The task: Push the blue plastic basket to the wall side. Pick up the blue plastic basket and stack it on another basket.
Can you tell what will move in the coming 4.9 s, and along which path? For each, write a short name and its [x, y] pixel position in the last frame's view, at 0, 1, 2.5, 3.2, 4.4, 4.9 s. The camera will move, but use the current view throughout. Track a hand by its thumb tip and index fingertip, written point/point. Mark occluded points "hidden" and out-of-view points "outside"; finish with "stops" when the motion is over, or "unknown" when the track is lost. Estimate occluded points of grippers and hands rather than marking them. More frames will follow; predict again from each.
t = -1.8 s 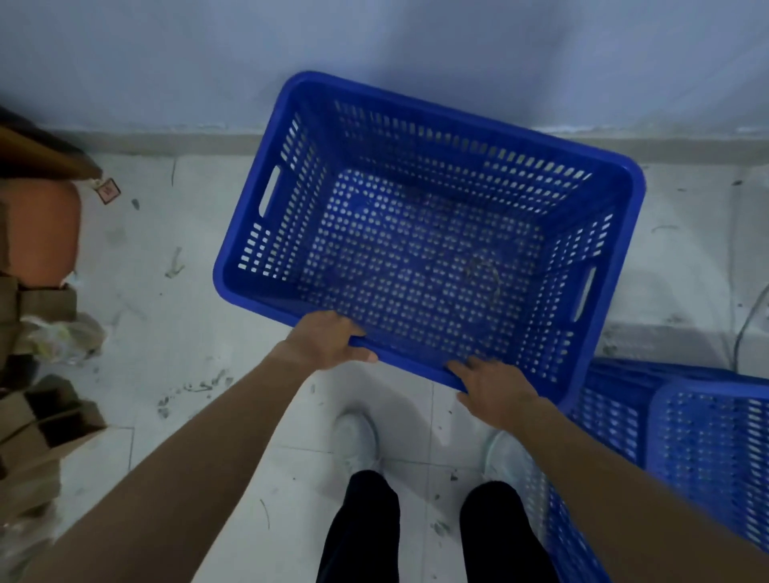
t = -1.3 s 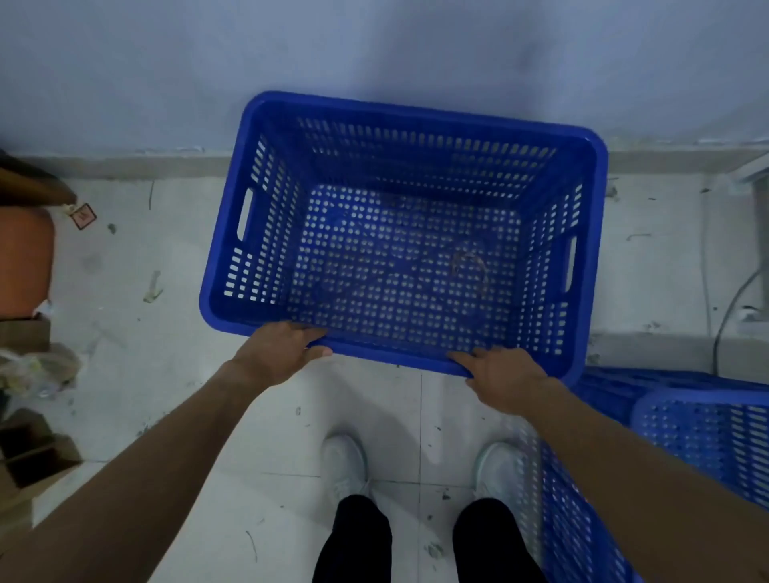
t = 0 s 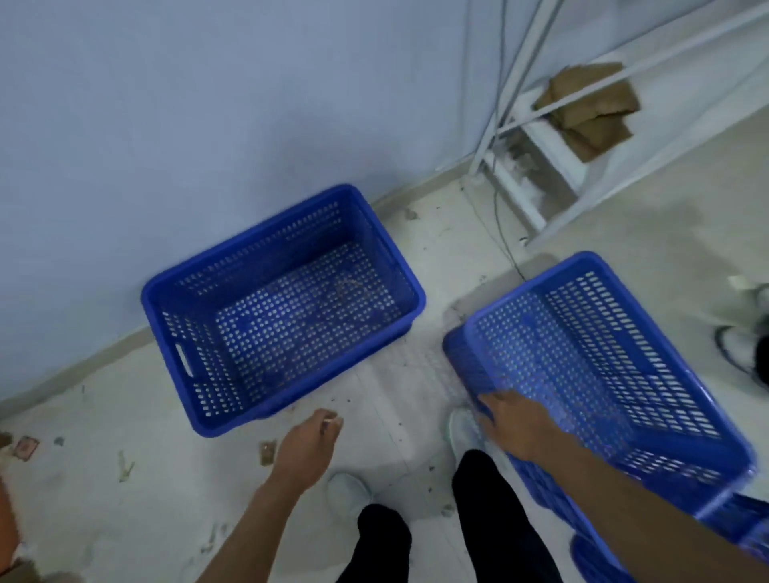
blue plastic basket: [595, 385] [595, 385] [570, 401] [620, 434] [427, 355] [319, 285]
left hand: [336, 419]/[335, 419] [570, 458]/[545, 436] [533, 435]/[524, 431] [556, 471]/[550, 453] outside/[262, 549] [241, 505]/[232, 486]
right hand: [478, 419]/[484, 395] [701, 508]/[692, 507] [684, 376]/[692, 373] outside [625, 94]/[632, 99] [280, 17]/[307, 19]

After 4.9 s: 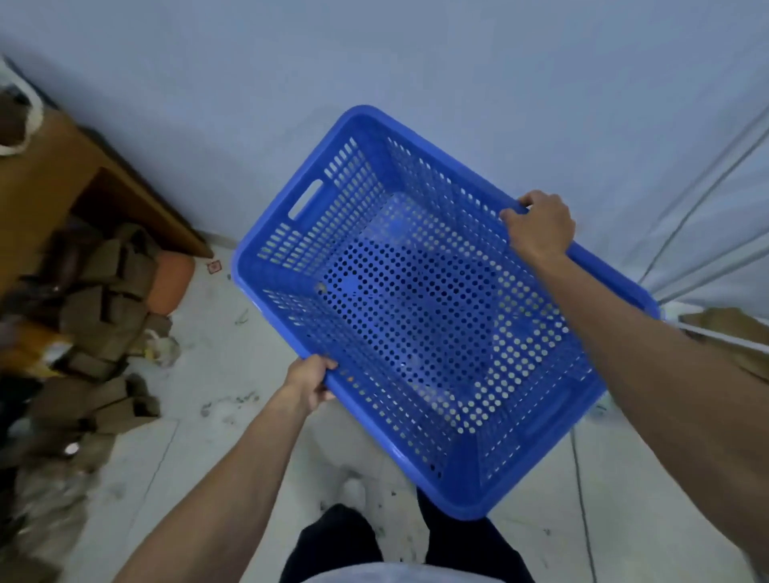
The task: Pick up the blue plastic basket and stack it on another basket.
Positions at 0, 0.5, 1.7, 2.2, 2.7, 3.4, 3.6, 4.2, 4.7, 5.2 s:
blue plastic basket: [433, 310] [427, 305] [423, 311] [414, 295] [405, 276] [409, 271] [405, 267] [406, 269] [416, 267] [422, 265]
left hand: [335, 367]/[334, 359] [367, 364]/[357, 364] [381, 344]/[371, 341] [384, 320]/[379, 329] [356, 318]/[348, 321] [321, 326]/[337, 309] [319, 323]/[339, 306] [314, 321]/[331, 308] [315, 318]/[333, 307] [311, 329]/[325, 309]
right hand: [505, 208]/[517, 210] [445, 198]/[454, 193] [437, 200]/[445, 193] [422, 254]/[424, 235] [440, 299]/[441, 283] [478, 350]/[479, 340] [478, 345]/[480, 340] [481, 353]/[477, 341] [447, 349]/[449, 340] [439, 343]/[447, 333]

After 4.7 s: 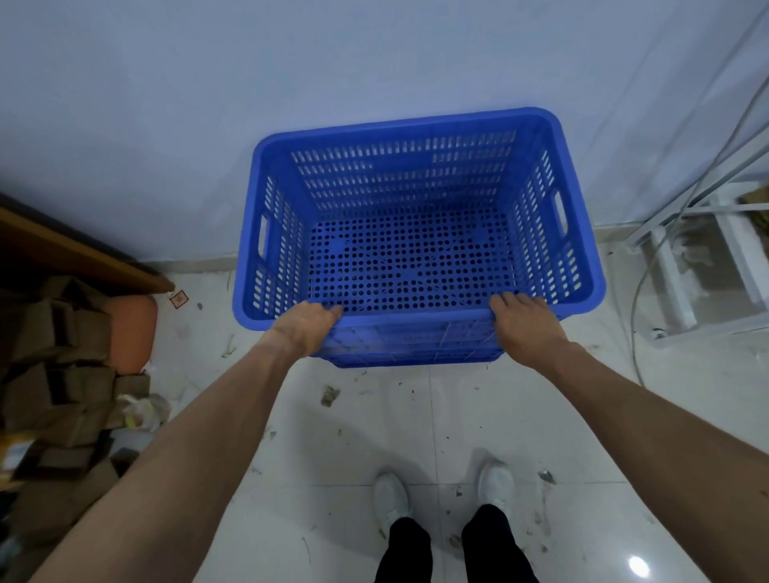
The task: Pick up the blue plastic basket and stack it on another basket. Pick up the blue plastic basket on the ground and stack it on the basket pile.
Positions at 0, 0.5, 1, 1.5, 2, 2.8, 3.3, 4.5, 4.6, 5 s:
blue plastic basket: [415, 231] [419, 228] [415, 231] [409, 246] stops
left hand: [314, 328]/[333, 306] [312, 344]/[323, 311] [367, 358]/[349, 303] [405, 363]/[389, 320] [479, 385]/[464, 408] outside outside outside outside outside
right hand: [499, 320]/[497, 307] [487, 315]/[493, 298] [484, 323]/[498, 307] [503, 358]/[513, 318] [750, 425]/[716, 392] unknown

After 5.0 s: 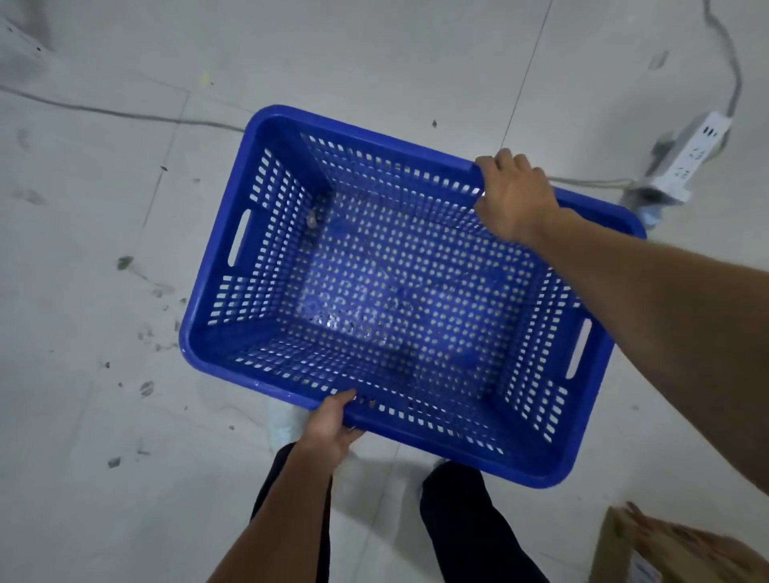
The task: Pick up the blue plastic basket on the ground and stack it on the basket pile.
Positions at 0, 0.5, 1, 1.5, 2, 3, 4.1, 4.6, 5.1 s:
blue plastic basket: [406, 295] [397, 306] [382, 326] outside hidden hidden hidden hidden hidden
left hand: [360, 395]/[358, 392] [362, 409]/[354, 410] [318, 462]/[319, 450] outside unknown
right hand: [486, 200]/[485, 164] [470, 190]/[485, 180] [443, 166]/[468, 158] unknown

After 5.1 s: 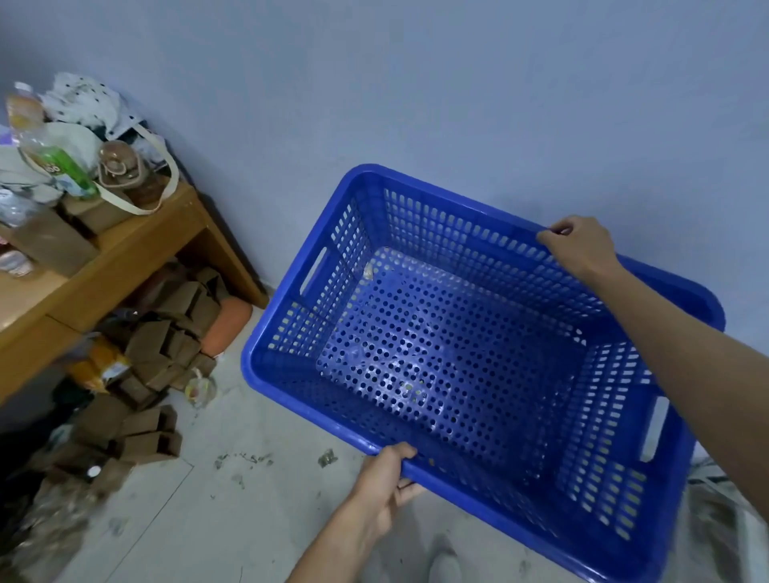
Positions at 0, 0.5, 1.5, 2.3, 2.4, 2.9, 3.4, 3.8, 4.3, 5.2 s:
blue plastic basket: [478, 370] [485, 371] [474, 359] [440, 348] [435, 353] [454, 338] [456, 344] [452, 349] [447, 342] [459, 334]
left hand: [415, 455]/[421, 449] [405, 447]/[410, 445] [423, 407]/[424, 417] [376, 415]/[361, 427] [375, 410]/[361, 416] [362, 375]/[370, 355] [356, 369]/[349, 362] [351, 371]/[337, 345] [330, 354]/[265, 301] [336, 348]/[276, 290]
right hand: [540, 232]/[544, 240] [519, 210]/[539, 224] [518, 308]/[538, 317] [507, 428]/[535, 468] [499, 448]/[533, 483] [542, 458]/[568, 463] [535, 463]/[562, 471] [520, 472]/[553, 478] [596, 461]/[652, 446] [625, 462]/[662, 445]

